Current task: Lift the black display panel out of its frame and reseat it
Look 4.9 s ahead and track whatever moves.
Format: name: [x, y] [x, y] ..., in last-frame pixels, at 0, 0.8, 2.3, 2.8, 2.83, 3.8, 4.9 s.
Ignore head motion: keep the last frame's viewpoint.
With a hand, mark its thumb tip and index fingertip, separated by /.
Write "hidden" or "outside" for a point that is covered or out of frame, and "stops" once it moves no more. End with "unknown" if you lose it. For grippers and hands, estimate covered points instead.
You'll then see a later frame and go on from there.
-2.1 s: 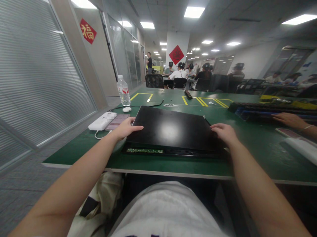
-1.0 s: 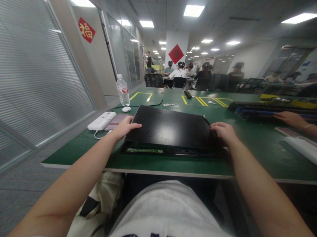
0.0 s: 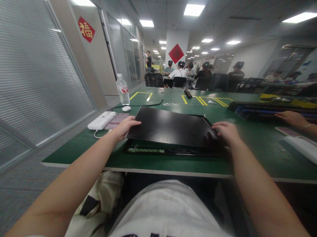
left hand: [143, 124]/[139, 121] [142, 124]/[143, 119] stops

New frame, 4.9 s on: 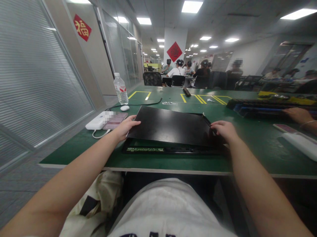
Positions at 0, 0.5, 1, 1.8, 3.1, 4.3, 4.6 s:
left hand: [143, 124]/[141, 117] [143, 123]/[143, 118] [144, 122]/[141, 119] [143, 129]/[139, 128] [142, 132]/[141, 123] [136, 145]/[148, 129] [136, 144]/[147, 131]

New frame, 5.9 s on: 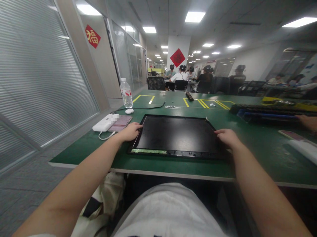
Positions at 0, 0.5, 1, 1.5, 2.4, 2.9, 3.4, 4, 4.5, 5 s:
left hand: [138, 132]/[144, 128] [139, 132]/[145, 127] [139, 132]/[146, 123] [141, 126]/[142, 118] [141, 120]/[142, 120] [142, 121]/[142, 122] [147, 128]/[147, 122] [147, 127]/[147, 119] stops

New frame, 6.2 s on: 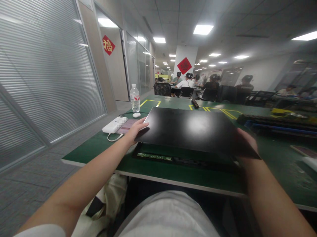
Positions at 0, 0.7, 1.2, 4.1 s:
black display panel: [191, 129] [219, 126] [236, 133] hidden
left hand: [150, 123]/[152, 118] [151, 135]/[153, 132] [151, 138]/[154, 136] [152, 139]/[158, 136]
right hand: [234, 131]/[232, 130] [251, 135]/[252, 132] [261, 140]/[268, 142] unknown

